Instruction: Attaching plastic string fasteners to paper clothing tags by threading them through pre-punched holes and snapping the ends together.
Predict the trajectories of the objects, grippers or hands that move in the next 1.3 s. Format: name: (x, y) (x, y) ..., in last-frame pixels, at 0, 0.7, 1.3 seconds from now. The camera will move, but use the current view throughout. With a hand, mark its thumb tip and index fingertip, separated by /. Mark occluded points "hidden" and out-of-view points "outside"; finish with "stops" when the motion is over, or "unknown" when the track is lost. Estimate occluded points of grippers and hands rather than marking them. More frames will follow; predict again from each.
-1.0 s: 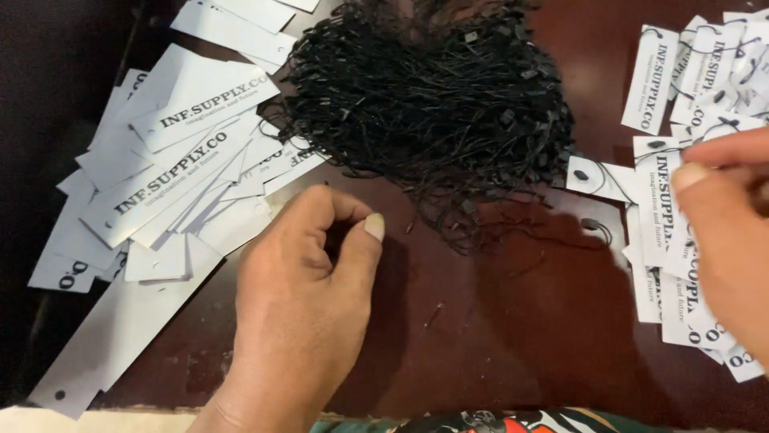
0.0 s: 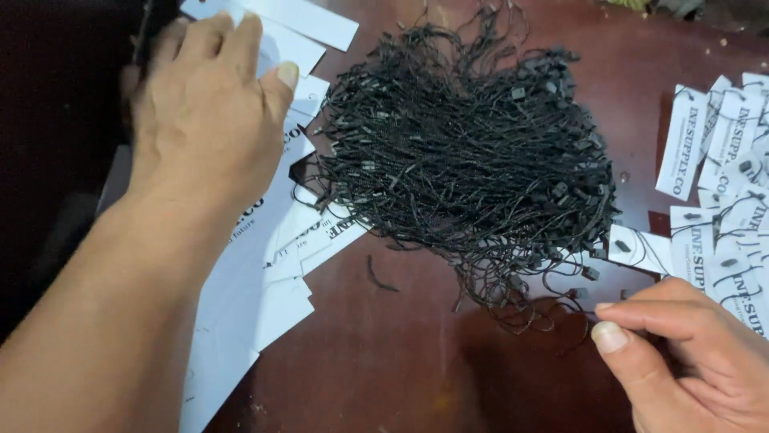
left hand: (281, 73)/(254, 43) (296, 85)/(228, 59) (304, 70)/(262, 76)
right hand: (601, 320)/(607, 309) (644, 354)/(645, 342) (708, 370)/(710, 350)

